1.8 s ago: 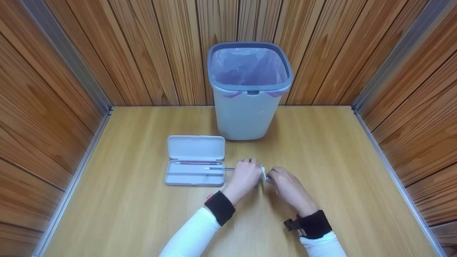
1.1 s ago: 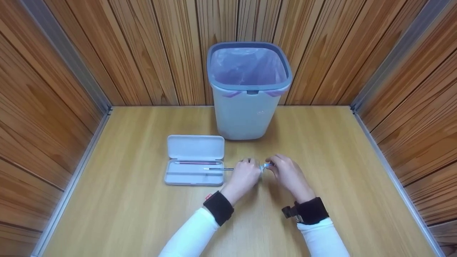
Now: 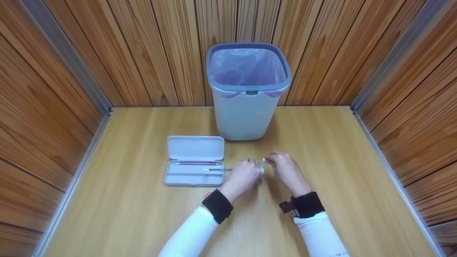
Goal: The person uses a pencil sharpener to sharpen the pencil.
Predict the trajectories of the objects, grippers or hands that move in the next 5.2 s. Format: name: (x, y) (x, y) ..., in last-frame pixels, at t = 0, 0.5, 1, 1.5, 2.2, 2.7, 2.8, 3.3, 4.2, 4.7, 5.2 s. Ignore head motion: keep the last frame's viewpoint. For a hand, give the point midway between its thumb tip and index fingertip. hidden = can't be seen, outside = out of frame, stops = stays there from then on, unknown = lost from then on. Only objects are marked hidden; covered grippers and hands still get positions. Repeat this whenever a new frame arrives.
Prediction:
right hand: (269, 161) (269, 159) (269, 161) (268, 168) (265, 183) (268, 185) (269, 185) (270, 176) (269, 162) (268, 159) (267, 169)

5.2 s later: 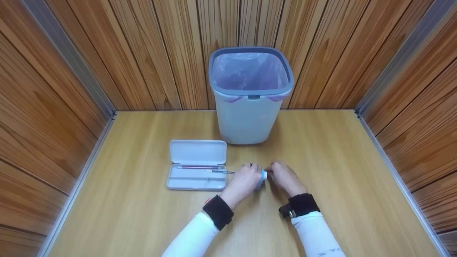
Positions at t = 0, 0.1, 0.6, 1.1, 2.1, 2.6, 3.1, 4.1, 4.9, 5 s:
right hand: (270, 174) (270, 175) (271, 183) (269, 192) (273, 179) (272, 170) (272, 166) (271, 176) (269, 190) (269, 191)

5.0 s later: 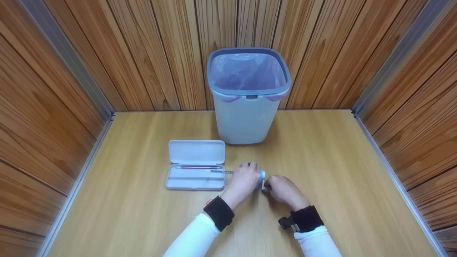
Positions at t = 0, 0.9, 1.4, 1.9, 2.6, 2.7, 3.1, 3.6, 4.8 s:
right hand: (268, 190) (271, 176) (271, 171) (270, 167) (269, 163) (269, 165) (269, 172) (269, 181) (269, 190)

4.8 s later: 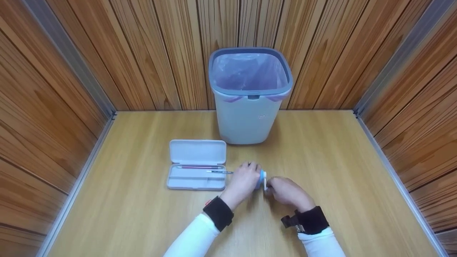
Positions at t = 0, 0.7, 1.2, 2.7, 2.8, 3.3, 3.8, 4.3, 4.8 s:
right hand: (270, 191) (272, 178) (272, 166) (271, 183) (270, 185) (269, 192) (271, 184) (272, 172) (271, 164)

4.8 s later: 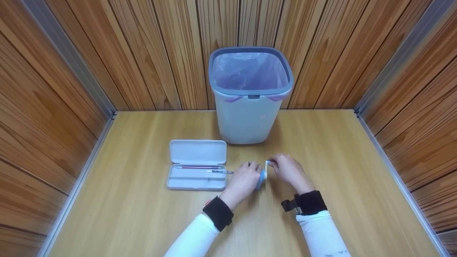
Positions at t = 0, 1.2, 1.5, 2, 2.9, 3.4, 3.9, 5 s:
left hand: (262, 173) (261, 173) (262, 174) (262, 173) (260, 172) (260, 175) (243, 174) (242, 174)
right hand: (272, 164) (270, 172) (270, 178) (269, 186) (269, 185) (271, 170) (246, 170) (243, 173)

